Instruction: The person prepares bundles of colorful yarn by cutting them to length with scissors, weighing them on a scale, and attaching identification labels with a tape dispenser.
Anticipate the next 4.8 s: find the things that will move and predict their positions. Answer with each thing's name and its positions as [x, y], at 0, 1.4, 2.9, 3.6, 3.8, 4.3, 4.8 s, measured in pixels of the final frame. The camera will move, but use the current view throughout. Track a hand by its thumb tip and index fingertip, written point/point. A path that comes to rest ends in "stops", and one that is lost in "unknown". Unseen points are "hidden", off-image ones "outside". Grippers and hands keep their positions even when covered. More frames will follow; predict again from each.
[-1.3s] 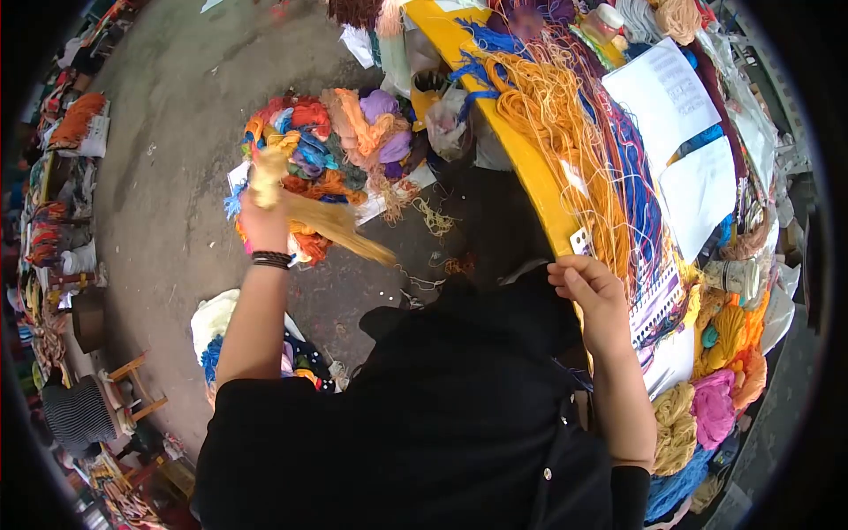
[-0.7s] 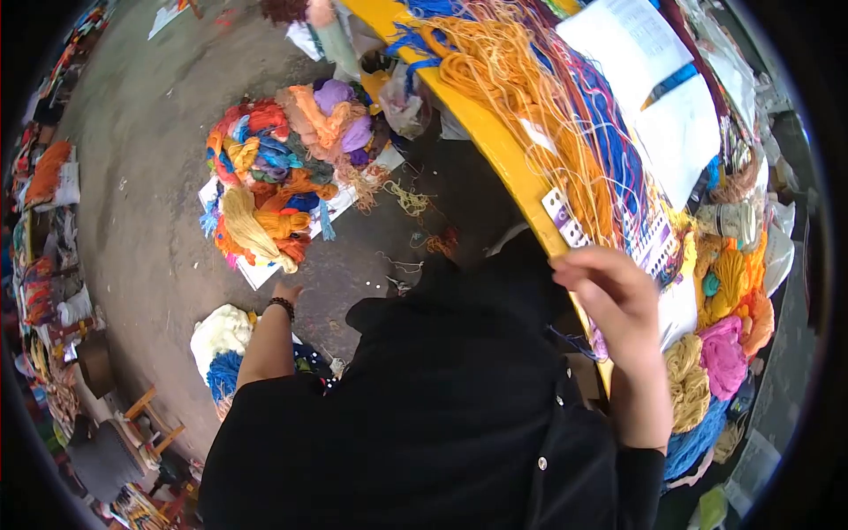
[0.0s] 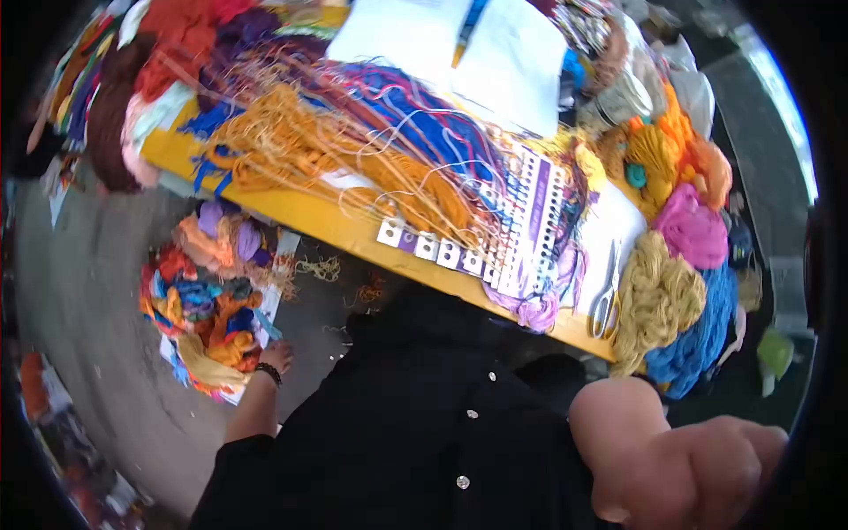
large tan yarn skein: [656, 298] [656, 298] [677, 298] [727, 362] [667, 328] [669, 327] [674, 323]

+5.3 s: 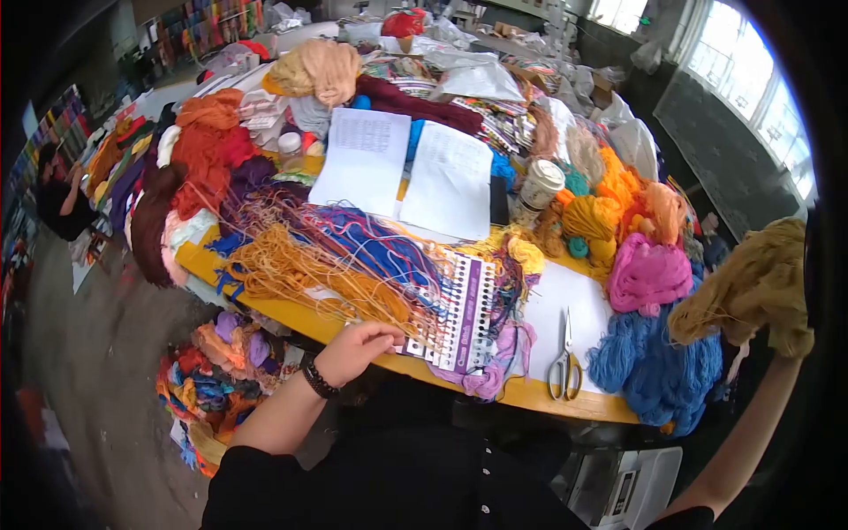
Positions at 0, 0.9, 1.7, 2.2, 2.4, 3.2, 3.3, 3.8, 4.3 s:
large tan yarn skein: [755, 285] [320, 88] [260, 67] [301, 69] [301, 69] [326, 74] [331, 69] [340, 87] [347, 70]
left hand: [389, 341]/[401, 336] [280, 235]/[273, 218] [273, 229]/[270, 217] [279, 232]/[275, 219] [276, 206]/[266, 181] [292, 81]/[291, 84] [301, 29]/[304, 31] [343, 106]/[337, 76] [328, 38]/[334, 29]
right hand: [804, 283]/[801, 264] outside [276, 62]/[279, 53] [472, 150]/[477, 146] [536, 224]/[535, 220] [582, 346]/[579, 342] [581, 343]/[580, 340] [557, 342]/[555, 339] [552, 308]/[553, 300]

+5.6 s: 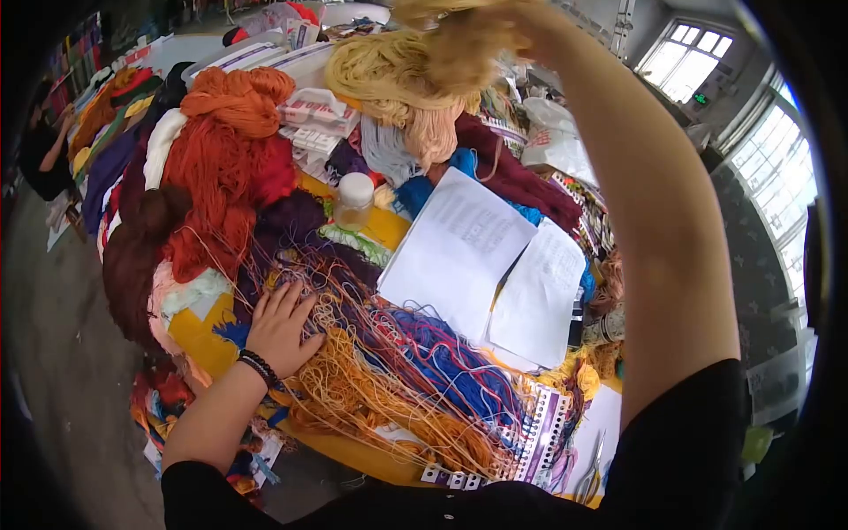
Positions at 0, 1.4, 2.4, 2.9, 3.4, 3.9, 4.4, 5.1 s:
bright pink yarn skein: [672, 396] [672, 396] [672, 396] [675, 399] [714, 405] [756, 420] [719, 480] outside
left hand: [318, 334]/[311, 296] outside/[691, 495] unknown
right hand: outside/[489, 0] [620, 513]/[617, 509] unknown

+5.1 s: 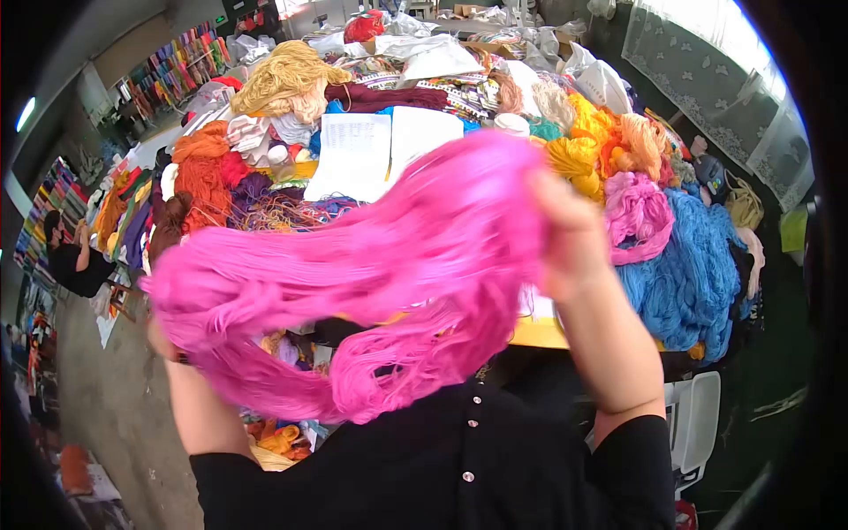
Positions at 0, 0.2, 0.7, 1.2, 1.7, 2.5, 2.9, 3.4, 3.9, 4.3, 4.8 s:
bright pink yarn skein: [364, 272] [255, 309] [188, 305] [188, 282] [296, 338] [276, 337] [297, 334] [285, 320] [231, 377] [268, 353] [340, 333]
left hand: [165, 287]/[198, 248] [134, 286]/[153, 228] [97, 247]/[136, 211] [40, 286]/[66, 249] [349, 423]/[356, 417] [134, 347]/[139, 330] [176, 334]/[188, 323] [178, 352]/[183, 348] [165, 394]/[162, 342] [172, 399]/[175, 379] [333, 376]/[362, 341]
right hand: [528, 167]/[504, 165] [388, 304]/[386, 278] [377, 317]/[374, 310] [322, 357]/[328, 368] [263, 322]/[248, 295] [364, 267]/[367, 236] [389, 276]/[385, 244] [316, 268]/[316, 218] [264, 353]/[246, 312] [317, 283]/[323, 222] [312, 345]/[277, 304]

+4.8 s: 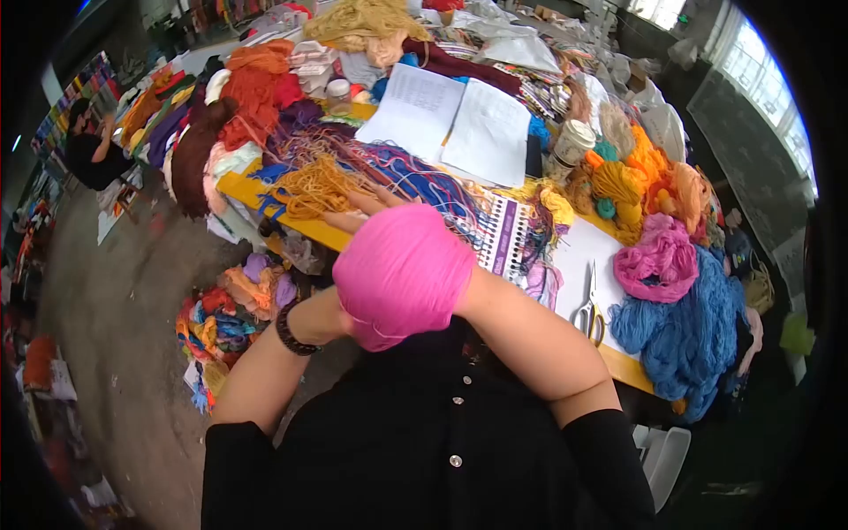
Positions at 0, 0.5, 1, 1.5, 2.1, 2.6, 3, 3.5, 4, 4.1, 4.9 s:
bright pink yarn skein: [401, 274] [365, 307] [286, 317] [212, 320] [207, 293] [229, 300] [231, 307] [138, 240] [183, 345] [205, 360] [327, 341]
large scissors with yellow and silver handles: [590, 307] [590, 307] [594, 307] [529, 241] [294, 313] [304, 307] [305, 301] [324, 310] [337, 316] [337, 325] [330, 306]
left hand: [369, 322]/[402, 292] [253, 301]/[292, 226] [164, 311]/[165, 244] [117, 297]/[127, 253] [156, 288]/[162, 256] [182, 284]/[192, 254] [199, 297]/[208, 272] [126, 205]/[157, 141] [106, 331]/[100, 298] [129, 347]/[123, 325] [345, 350]/[337, 329]
right hand: [354, 281]/[327, 226] [540, 316]/[549, 316] [586, 322]/[600, 325] [515, 280]/[520, 263] [305, 335]/[325, 333] [314, 329]/[330, 331] [324, 327]/[332, 323] [322, 275]/[315, 272] [359, 352]/[344, 334] [360, 354]/[347, 335] [346, 342]/[343, 323]

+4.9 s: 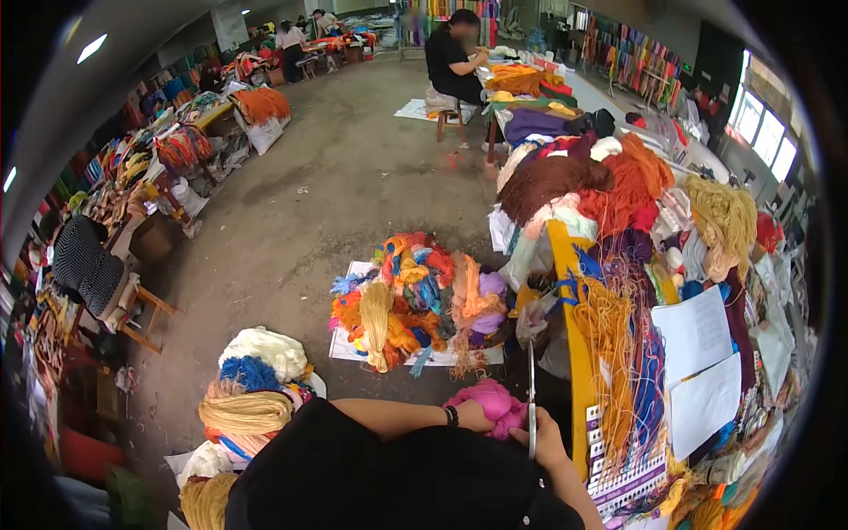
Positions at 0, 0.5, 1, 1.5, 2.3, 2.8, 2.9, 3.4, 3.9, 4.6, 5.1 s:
bright pink yarn skein: [493, 407] [503, 342] [529, 368] [522, 364] [509, 297] [522, 301] [524, 299] [522, 300] [544, 320] [567, 350] [567, 385]
large scissors with yellow and silver handles: [531, 400] [568, 408] [558, 420] [565, 411] [551, 415] [533, 424] [534, 423] [528, 407] [565, 399] [551, 407] [568, 408]
left hand: [494, 426]/[507, 409] [502, 334]/[513, 319] [523, 345]/[542, 339] [515, 354]/[529, 334] [443, 174]/[518, 194] [460, 179]/[528, 207] [464, 179]/[527, 211] [473, 184]/[520, 220] [516, 188]/[564, 195] [563, 333]/[556, 343] [559, 385]/[552, 392]
right hand: [512, 432]/[525, 420] [565, 442]/[554, 439] [554, 436]/[543, 446] [556, 438]/[552, 444] [550, 439]/[544, 441] [532, 453]/[529, 456] [533, 451]/[528, 455] [526, 433]/[526, 438] [557, 424]/[551, 432] [570, 423]/[520, 424] [568, 422]/[540, 435]

